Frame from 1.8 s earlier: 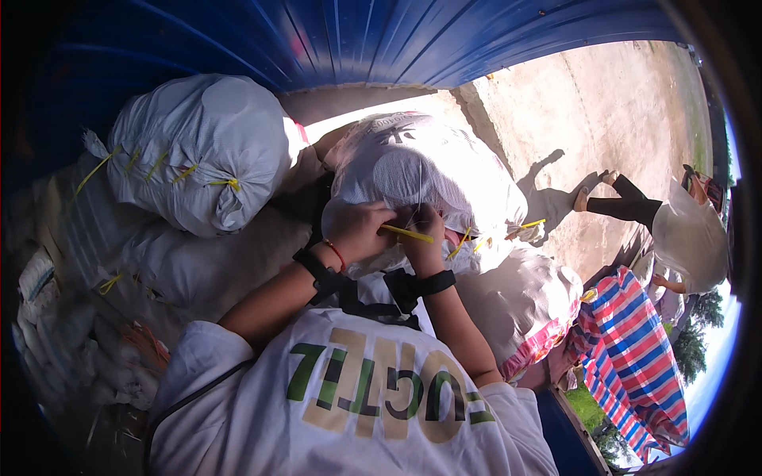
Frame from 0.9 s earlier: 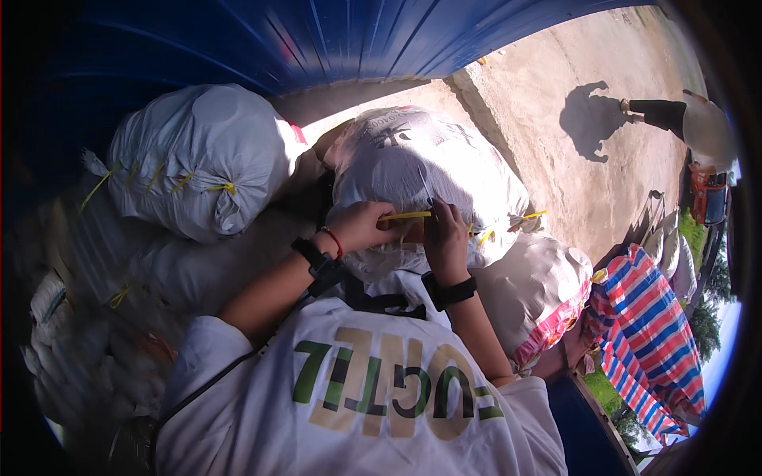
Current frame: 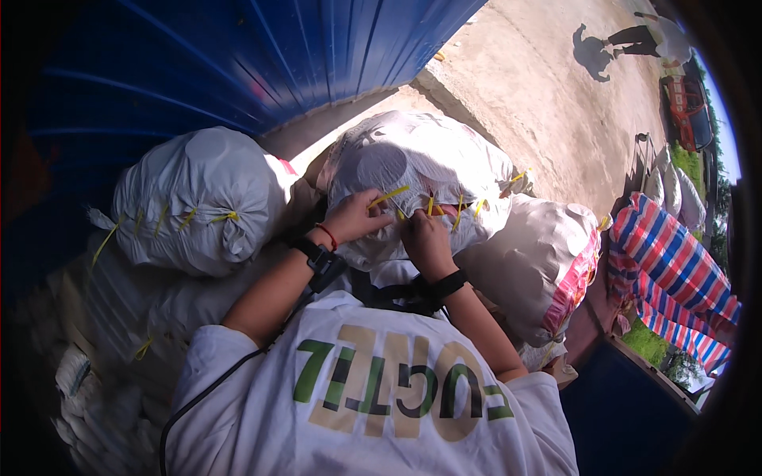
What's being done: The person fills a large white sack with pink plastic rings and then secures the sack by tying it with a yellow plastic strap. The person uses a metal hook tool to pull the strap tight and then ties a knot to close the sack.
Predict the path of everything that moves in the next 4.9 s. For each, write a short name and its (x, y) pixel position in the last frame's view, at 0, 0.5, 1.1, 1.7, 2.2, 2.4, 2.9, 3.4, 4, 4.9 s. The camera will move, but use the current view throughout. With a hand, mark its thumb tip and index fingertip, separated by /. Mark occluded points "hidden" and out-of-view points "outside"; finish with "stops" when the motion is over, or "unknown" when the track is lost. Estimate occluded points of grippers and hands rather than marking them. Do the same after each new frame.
yellow plastic strap: (388, 196) (390, 189) (377, 201) (362, 215) (357, 271) (360, 269) (375, 268) (386, 251) (427, 179) (265, 183)
metal hook needle: (399, 212) (414, 196) (403, 218) (419, 206) (408, 213) (536, 194) (596, 319) (426, 357) stops
large white sack of pink rings: (417, 176) (413, 173) (420, 175) (432, 181) (432, 181) (432, 181) (432, 181) (420, 184) (411, 177) (420, 183)
left hand: (388, 221)/(382, 209) (385, 214)/(378, 205) (383, 214)/(377, 204) (326, 177)/(329, 203) (306, 270)/(305, 303) (299, 269)/(301, 304) (310, 269)/(322, 306) (300, 247)/(325, 290) (338, 256)/(332, 247) (354, 203)/(357, 219)
right hand: (403, 225)/(410, 226) (404, 207)/(411, 213) (396, 229)/(395, 228) (412, 216)/(406, 206) (423, 223)/(416, 223) (533, 212)/(516, 211) (634, 347)/(618, 362) (378, 269)/(365, 258) (429, 222)/(420, 225) (292, 198)/(292, 190)

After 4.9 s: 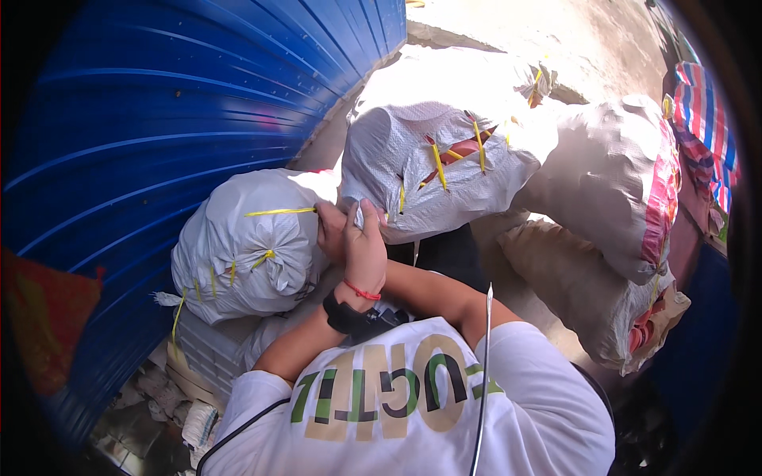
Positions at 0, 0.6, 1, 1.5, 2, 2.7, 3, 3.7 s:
yellow plastic strap: (286, 212) (344, 204) (341, 224) (345, 170) (349, 290) (339, 188) (337, 194) (400, 161)
large white sack of pink rings: (443, 143) (439, 143) (429, 139) (417, 142) (451, 143) (436, 139) (424, 136) (440, 142)
left hand: (366, 200)/(381, 214) (424, 231)/(422, 236) (433, 242)/(430, 243) (343, 212)/(363, 225) (386, 189)/(390, 212) (407, 205)/(398, 209) (423, 224)/(416, 220) (349, 197)/(361, 216)
right hand: (319, 214)/(315, 206) (425, 291)/(414, 284) (364, 235)/(365, 223) (383, 172)/(388, 190) (359, 281)/(360, 276) (396, 286)/(384, 280) (367, 181)/(372, 173) (423, 172)/(432, 201)

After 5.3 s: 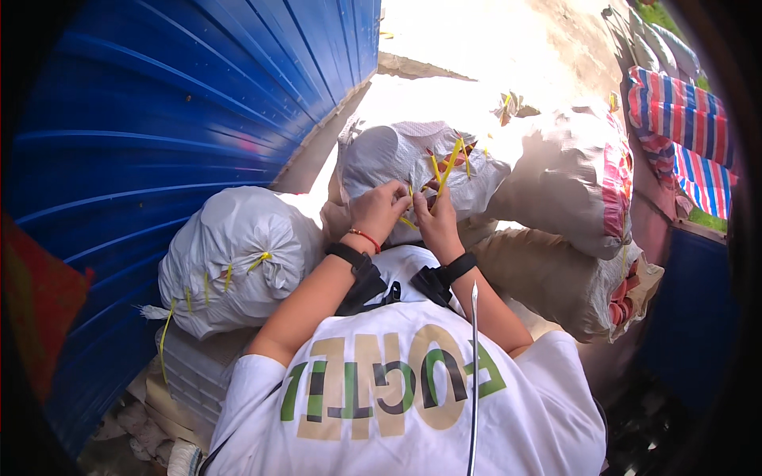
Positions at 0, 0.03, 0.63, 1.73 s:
yellow plastic strap: (449, 170) (451, 170) (438, 171) (417, 177)
right hand: (422, 196)/(429, 184) (423, 196)/(431, 183) (438, 185)/(429, 196) (417, 193)/(417, 197)

